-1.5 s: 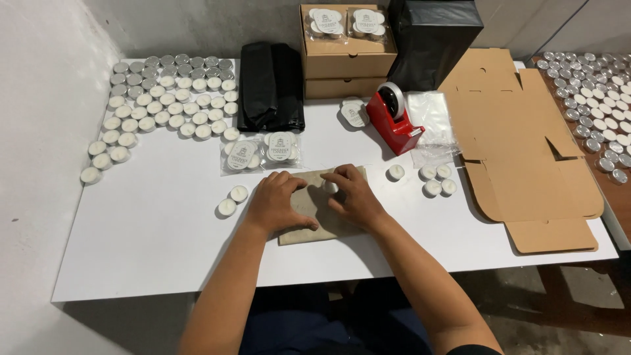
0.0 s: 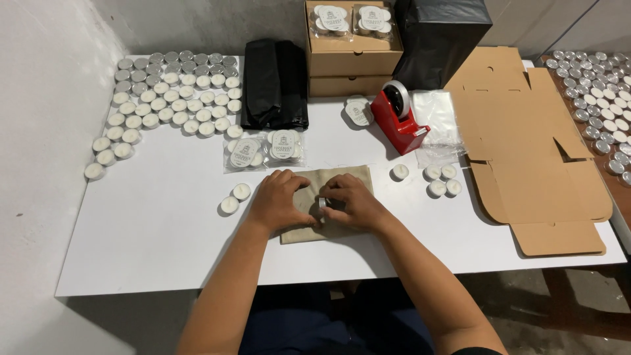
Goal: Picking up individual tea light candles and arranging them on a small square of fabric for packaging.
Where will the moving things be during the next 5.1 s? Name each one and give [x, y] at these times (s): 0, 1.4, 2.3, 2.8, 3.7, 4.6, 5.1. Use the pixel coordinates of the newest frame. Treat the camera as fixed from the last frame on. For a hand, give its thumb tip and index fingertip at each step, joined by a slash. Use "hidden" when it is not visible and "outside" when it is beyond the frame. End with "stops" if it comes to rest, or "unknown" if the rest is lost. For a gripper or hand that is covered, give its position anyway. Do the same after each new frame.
white tea light candle in metal cup: [321, 206] [323, 191] [323, 202] [323, 210] [324, 193] [322, 192] [322, 203]
right hand: [318, 211]/[321, 198] [324, 195]/[320, 182] [320, 206]/[321, 194] [318, 217]/[323, 204] [321, 205]/[322, 184] [319, 199]/[319, 181] [319, 208]/[323, 193]

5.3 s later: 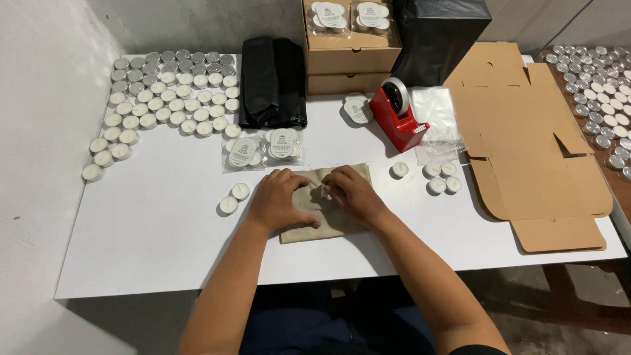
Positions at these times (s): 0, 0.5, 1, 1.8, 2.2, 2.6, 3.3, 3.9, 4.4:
white tea light candle in metal cup: [326, 189] [325, 194] [322, 198] [322, 197] [326, 192] [325, 202] [328, 197] [406, 184] [400, 185]
left hand: [321, 225]/[307, 184] [321, 225]/[307, 184] [321, 224]/[308, 184] [322, 224]/[307, 184] [322, 224]/[307, 184] [320, 225]/[306, 184] [322, 224]/[307, 185] [321, 224]/[306, 184] [317, 211]/[303, 181]
right hand: [327, 189]/[324, 179] [326, 189]/[322, 179] [321, 199]/[319, 185] [323, 206]/[324, 189] [327, 187]/[326, 182] [321, 208]/[323, 196] [327, 206]/[325, 187] [408, 190]/[416, 181] [405, 188]/[409, 183]

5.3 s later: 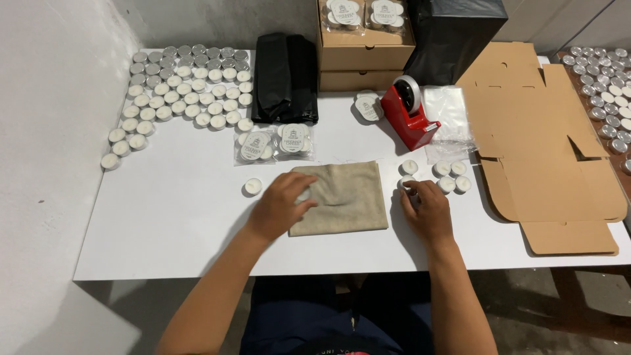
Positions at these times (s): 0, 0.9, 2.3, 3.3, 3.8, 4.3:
white tea light candle in metal cup: [304, 194] [331, 193] [342, 179] [333, 195] stops
left hand: [315, 201]/[315, 176] [335, 224]/[326, 164] [337, 233]/[323, 162] stops
right hand: [403, 191]/[406, 186] [330, 201]/[324, 185] [341, 189]/[342, 172] [328, 202]/[335, 187] stops

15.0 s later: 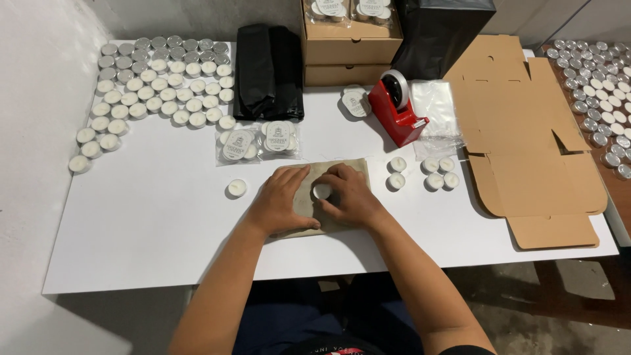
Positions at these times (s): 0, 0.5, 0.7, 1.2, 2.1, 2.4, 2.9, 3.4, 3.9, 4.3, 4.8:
right hand: [315, 205]/[319, 183] [308, 212]/[323, 176] [315, 204]/[328, 187] [315, 206]/[321, 189] [315, 204]/[319, 186] [311, 200]/[327, 186] [313, 195]/[322, 181] [316, 194]/[318, 179] [322, 202]/[319, 185] [314, 199]/[328, 180] [314, 195]/[332, 186]

